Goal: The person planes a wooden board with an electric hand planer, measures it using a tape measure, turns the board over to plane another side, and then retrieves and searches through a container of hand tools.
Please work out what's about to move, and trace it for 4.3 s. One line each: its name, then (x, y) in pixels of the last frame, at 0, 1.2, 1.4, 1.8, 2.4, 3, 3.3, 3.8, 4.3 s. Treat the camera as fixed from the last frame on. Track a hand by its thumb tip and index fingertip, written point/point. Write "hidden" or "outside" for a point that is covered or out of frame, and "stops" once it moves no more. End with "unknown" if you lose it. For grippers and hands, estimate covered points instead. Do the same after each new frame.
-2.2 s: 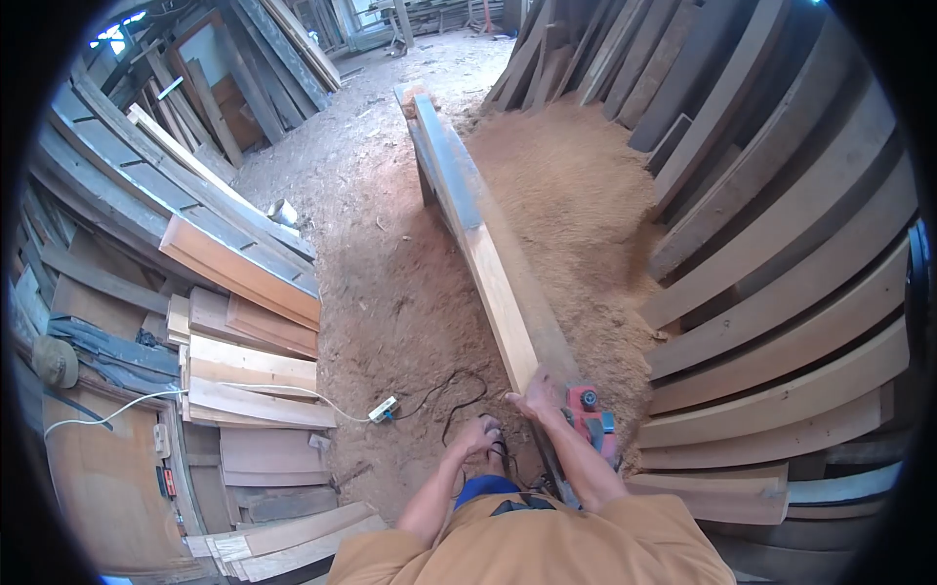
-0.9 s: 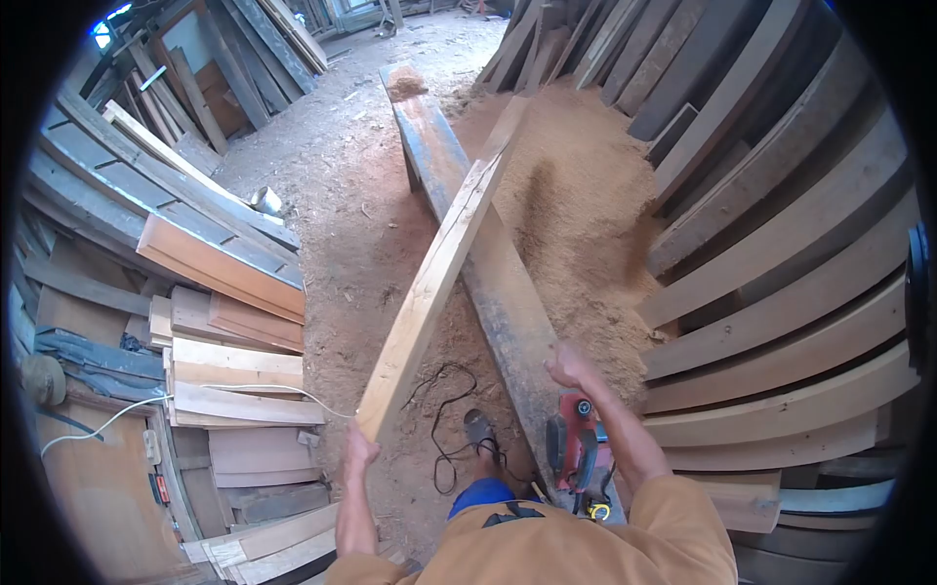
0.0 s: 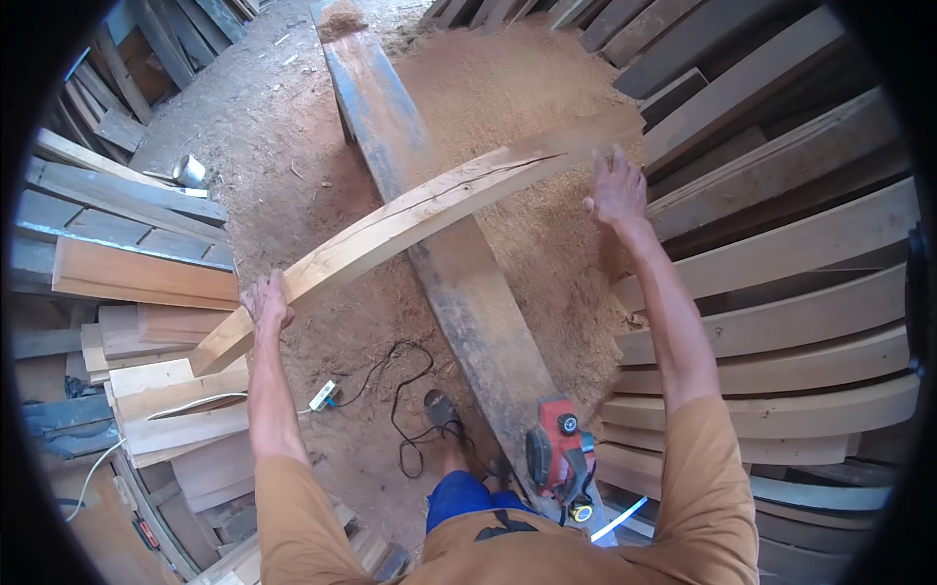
long wooden board: (417, 214) (429, 231) (432, 216) (451, 199) (491, 224) (491, 223) (494, 219) (522, 241) (459, 307)
left hand: (281, 308)/(278, 275) (448, 265)/(465, 229) (498, 318)/(505, 282) (492, 407)/(486, 377) (505, 373)/(495, 348) (548, 333)/(526, 316) (543, 331)/(522, 311) (552, 343)/(522, 315) (449, 452)/(454, 409)
right hand: (592, 200)/(600, 151) (605, 301)/(617, 262) (598, 328)/(611, 285) (594, 331)/(602, 301) (594, 335)/(593, 332) (600, 352)/(601, 350) (600, 355)/(603, 352) (619, 397)/(619, 379) (544, 466)/(513, 465)

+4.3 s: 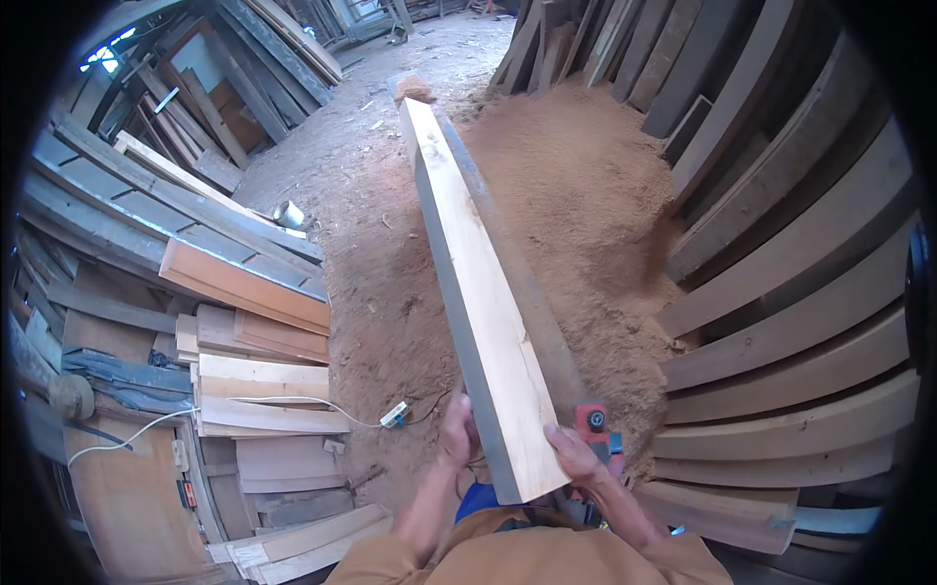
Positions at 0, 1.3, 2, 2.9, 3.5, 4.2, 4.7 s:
long wooden board: (471, 278) (473, 282) (491, 299) (503, 342) stops
red electric hand planer: (594, 443) (594, 443) (594, 443) (601, 447) (558, 478) (528, 420) (513, 381)
black power cord with yellow wrap: hidden hidden hidden (519, 496) (479, 488) (474, 491) (479, 474)
left hand: (464, 393)/(478, 373) (525, 426)/(509, 408) (522, 382)/(515, 365) (545, 529)/(551, 507) (501, 521)/(494, 503) (490, 508)/(485, 502) (489, 491)/(484, 484)
right hand: (545, 428)/(524, 431) (524, 481)/(554, 451) (562, 415)/(577, 399) (617, 445)/(604, 441) (560, 496)/(558, 488) (527, 430)/(529, 426) (511, 383)/(519, 367)

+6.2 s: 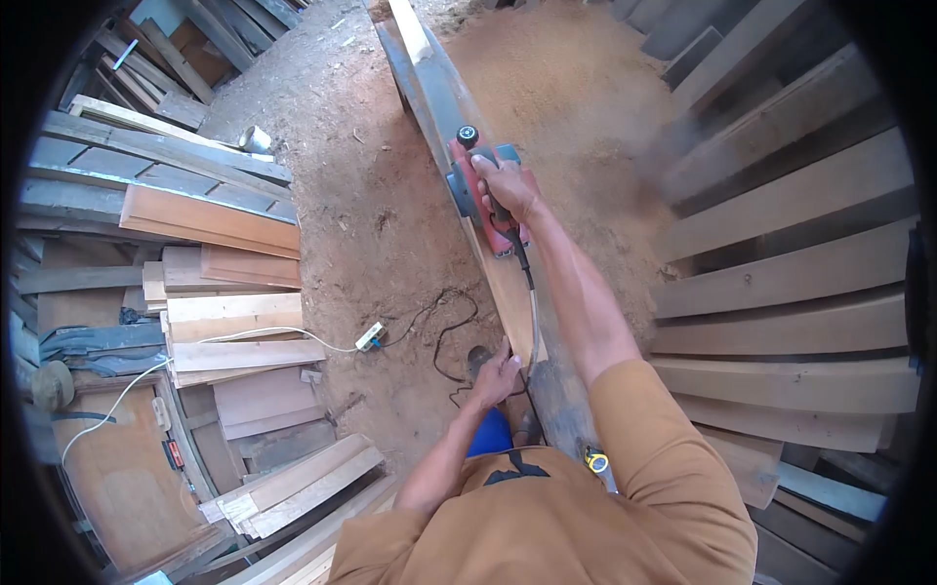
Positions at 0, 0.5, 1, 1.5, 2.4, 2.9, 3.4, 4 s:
long wooden board: (458, 183) (495, 217) (463, 157) (460, 167) (463, 168) (478, 209) (443, 145) (477, 191)
red electric hand planer: (483, 187) (559, 377) (505, 236) (499, 214) (498, 231) (538, 408) (472, 190) (538, 316)
black power cord with yellow wrap: (461, 389) (457, 375) (471, 382) (462, 377) (456, 380) (452, 384) (456, 370) (458, 375)
left hand: (515, 357)/(503, 338) (498, 342)/(511, 337) (515, 357)/(499, 334) (508, 354)/(499, 335) (482, 343)/(491, 341) (476, 346)/(496, 342) (479, 340)/(491, 342) (487, 331)/(504, 327)
right hand: (476, 164)/(480, 184) (562, 393)/(561, 379) (503, 223)/(506, 237) (497, 197)/(496, 213) (493, 211)/(492, 230) (545, 430)/(543, 417) (462, 166)/(468, 192) (540, 324)/(536, 327)

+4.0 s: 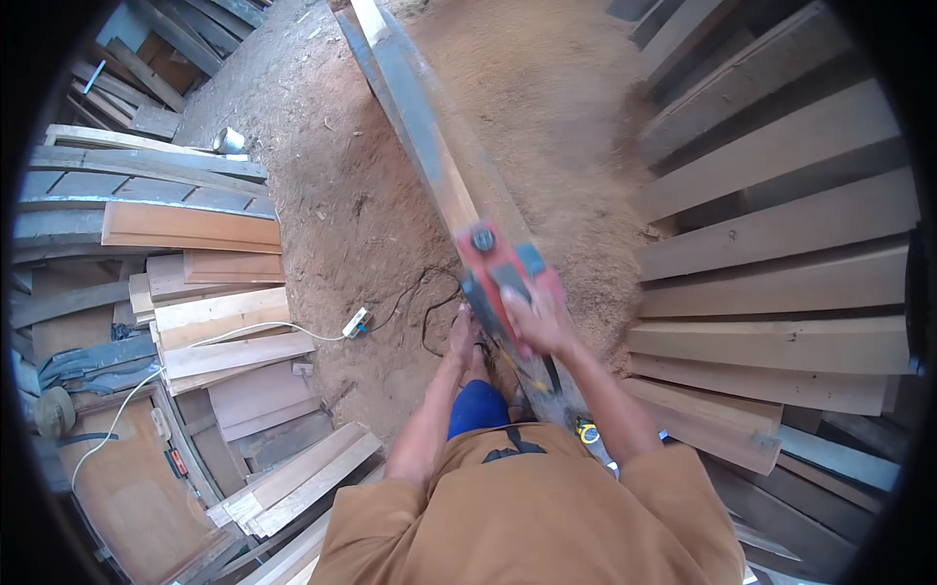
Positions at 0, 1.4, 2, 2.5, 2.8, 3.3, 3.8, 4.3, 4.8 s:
long wooden board: (433, 161) (414, 125) (429, 146) (432, 159) (441, 170) (418, 140) (428, 155) stops
red electric hand planer: (504, 282) (454, 174) (489, 256) (485, 264) (511, 359) (429, 146) (484, 251) (499, 278) (416, 109)
black power cord with yellow wrap: (436, 351) (439, 342) (438, 349) (433, 349) (434, 349) (434, 344) (435, 348) (458, 353) (479, 360)
left hand: (461, 304)/(480, 299) (480, 317)/(473, 298) (465, 309)/(484, 304) (455, 304)/(476, 299) (452, 307)/(478, 303) (454, 305)/(470, 305) (456, 305)/(473, 303) (496, 351)/(493, 338) (487, 378)/(490, 372)
right hand: (506, 290)/(504, 294) (453, 157)/(455, 173) (490, 256)/(494, 250) (485, 269)/(487, 277) (515, 384)/(516, 371) (420, 125)/(429, 150) (486, 246)/(486, 257) (497, 292)/(499, 289) (400, 78)/(411, 107)

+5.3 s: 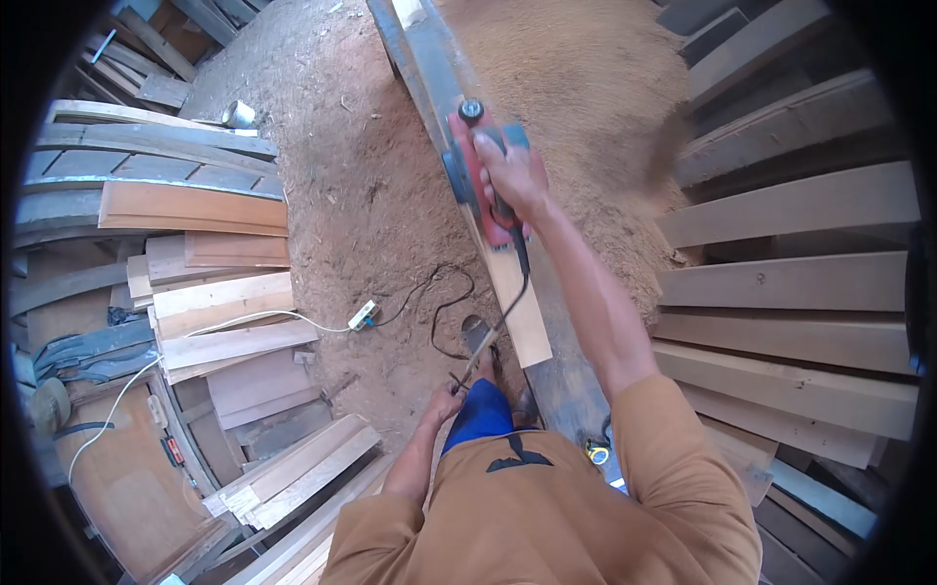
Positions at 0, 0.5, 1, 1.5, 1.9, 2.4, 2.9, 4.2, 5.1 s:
red electric hand planer: (485, 168) (544, 346) (455, 100) (463, 141) (537, 361) (499, 247) (551, 332) (577, 404) (582, 407)
black power cord with yellow wrap: (461, 380) (463, 419) (452, 358) (454, 370) (460, 423) (460, 407) (484, 436) (473, 481) (483, 486)
left hand: (463, 394)/(461, 394) (465, 417)/(460, 410) (458, 365)/(455, 367) (458, 380)/(454, 379) (461, 424)/(457, 417) (461, 417)/(457, 410) (485, 445)/(485, 436) (477, 486)/(476, 477) (482, 481)/(478, 477)
right hand: (479, 143)/(481, 166) (547, 364)/(543, 359) (444, 68)/(453, 97) (452, 109)/(458, 139) (542, 384)/(539, 371) (492, 233)/(497, 243) (562, 294)/(551, 313) (585, 380)/(577, 389) (513, 487)/(508, 467)

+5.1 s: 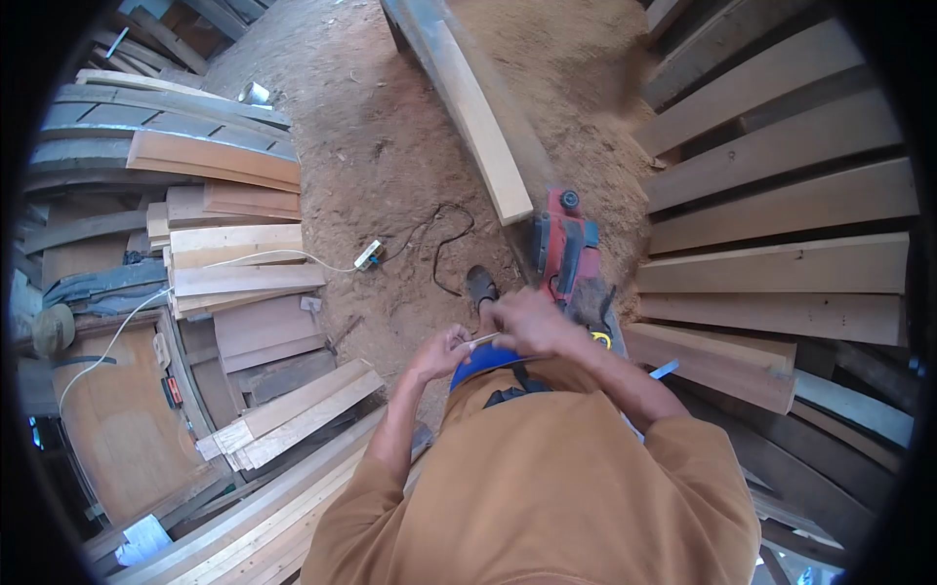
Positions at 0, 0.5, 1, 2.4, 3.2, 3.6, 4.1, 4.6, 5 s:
black power cord with yellow wrap: (471, 342) (447, 352) (445, 379) (465, 370) (470, 367) stops
left hand: (471, 344)/(468, 344) (439, 361)/(439, 356) (434, 390)/(439, 387) (465, 373)/(461, 371) (468, 371)/(466, 369) stops
right hand: (502, 331)/(496, 307) (503, 337)/(502, 333) (557, 308)/(554, 303) (578, 268)/(588, 254) (569, 254)/(578, 244) (559, 247)/(563, 247) stops

